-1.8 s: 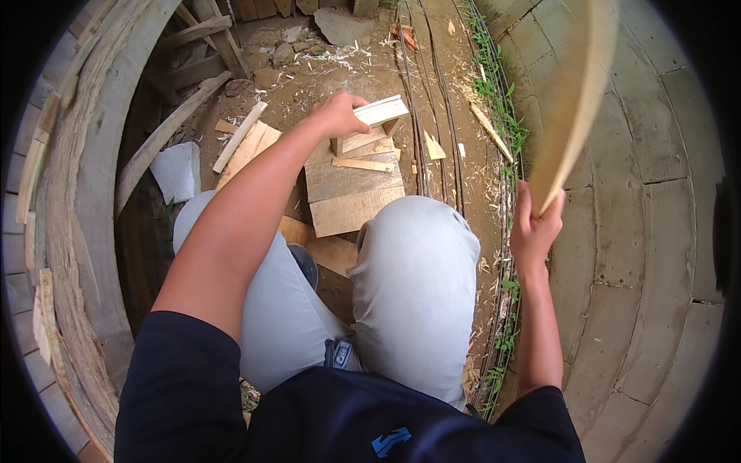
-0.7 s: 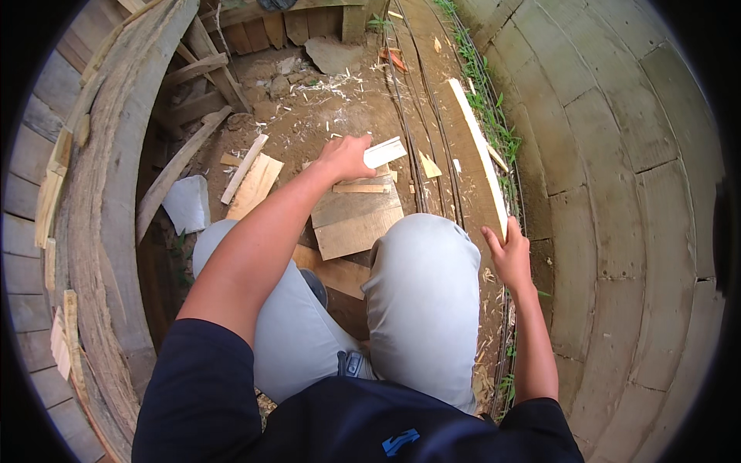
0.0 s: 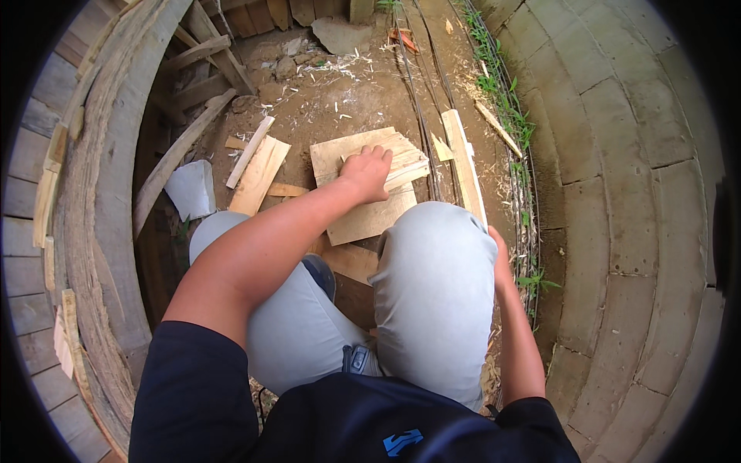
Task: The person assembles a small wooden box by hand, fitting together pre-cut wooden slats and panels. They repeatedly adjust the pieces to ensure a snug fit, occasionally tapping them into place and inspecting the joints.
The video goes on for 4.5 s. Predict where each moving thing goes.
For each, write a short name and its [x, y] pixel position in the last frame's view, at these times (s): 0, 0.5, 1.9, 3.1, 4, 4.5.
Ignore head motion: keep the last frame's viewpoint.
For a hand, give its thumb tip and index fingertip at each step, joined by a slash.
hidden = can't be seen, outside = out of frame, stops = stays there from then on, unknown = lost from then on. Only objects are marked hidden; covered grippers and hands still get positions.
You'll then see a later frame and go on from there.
small wooden box: [390, 163] [371, 139] [381, 70] [387, 69] [386, 63] [385, 53]
long pale wooden slat: [465, 171] [474, 160] [385, 203] stops
left hand: [383, 192]/[386, 153] [361, 136]/[359, 123] [342, 63]/[350, 72] [342, 41]/[358, 67] [359, 54]/[359, 65] [372, 52]/[362, 41]
right hand: [472, 236]/[473, 231] [479, 223]/[482, 221] [468, 71]/[462, 82] [409, 77]/[414, 80] [408, 66]/[409, 64] [410, 51]/[414, 35]

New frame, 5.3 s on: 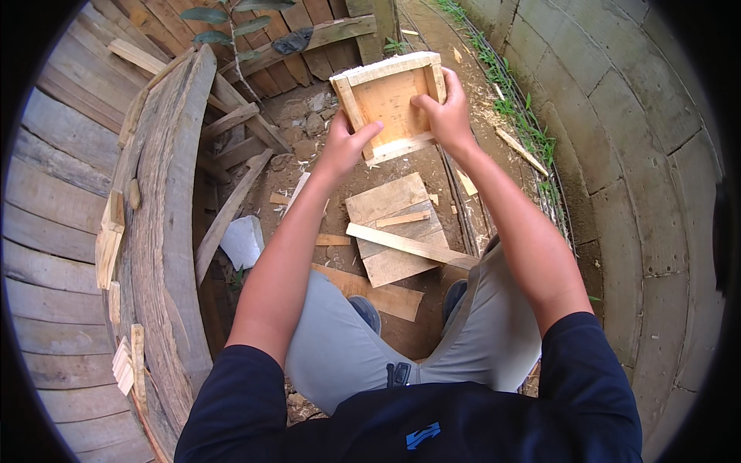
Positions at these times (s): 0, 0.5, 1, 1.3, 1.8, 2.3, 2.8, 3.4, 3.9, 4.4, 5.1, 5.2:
small wooden box: [390, 106] [392, 126] [392, 128] [390, 129] [379, 123] [380, 124] [371, 125] [372, 126] [369, 126] [359, 119] stops
left hand: [380, 121]/[369, 103] [376, 119]/[376, 125] [364, 110]/[378, 129] [362, 111]/[374, 127] [345, 109]/[364, 121] [346, 108]/[367, 121] [336, 108]/[360, 123] [340, 108]/[362, 123] [342, 108]/[364, 121] [332, 103]/[355, 113] stops
right hand: [416, 95]/[429, 71] [412, 121]/[427, 112] [407, 129]/[423, 120] [404, 127]/[421, 115] [405, 115]/[407, 115] [411, 100]/[415, 102] [389, 132]/[387, 110] [388, 132]/[381, 112] [381, 145]/[369, 125] [385, 136]/[377, 121] [382, 130]/[381, 118] [383, 130]/[382, 117]

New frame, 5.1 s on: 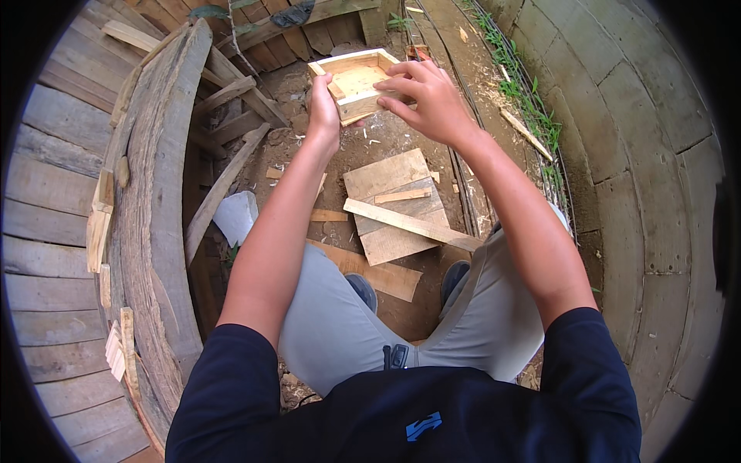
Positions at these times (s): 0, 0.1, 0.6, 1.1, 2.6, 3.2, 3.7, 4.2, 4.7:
small wooden box: [358, 84] [357, 84] [358, 86] [360, 88] [331, 69] [311, 75] [302, 70] [276, 71] [281, 75]
left hand: [328, 73]/[355, 79] [326, 73]/[353, 79] [333, 74]/[349, 83] [342, 73]/[356, 86] [305, 62]/[317, 72] [292, 67]/[295, 76] [287, 64]/[289, 69] [260, 61]/[263, 67] [263, 67]/[264, 74]
right hand: [385, 101]/[384, 89] [386, 101]/[385, 88] [386, 106]/[379, 88] [385, 113]/[377, 95] [413, 87]/[408, 80] [398, 115]/[405, 116] [410, 119]/[394, 113] [410, 169]/[402, 154] [409, 163]/[404, 148]

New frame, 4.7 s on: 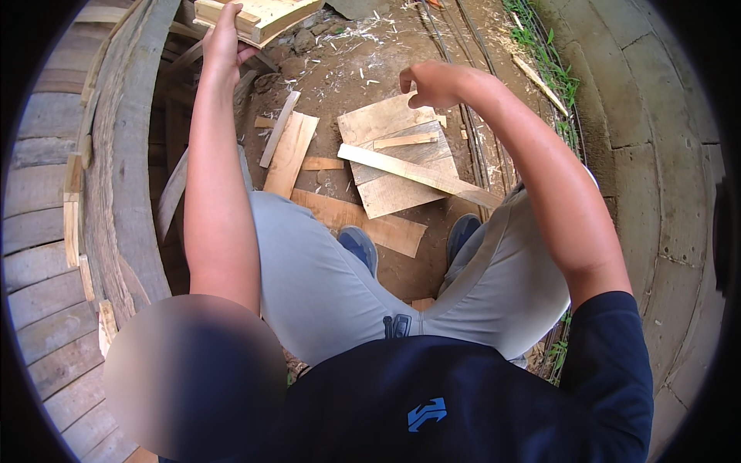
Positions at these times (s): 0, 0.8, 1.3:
small wooden box: [259, 14] [322, 4] [357, 19]
left hand: [236, 7]/[240, 16] outside/[295, 1] [309, 1]/[326, 13]
right hand: [414, 104]/[407, 87] outside/[414, 16] [398, 16]/[400, 37]

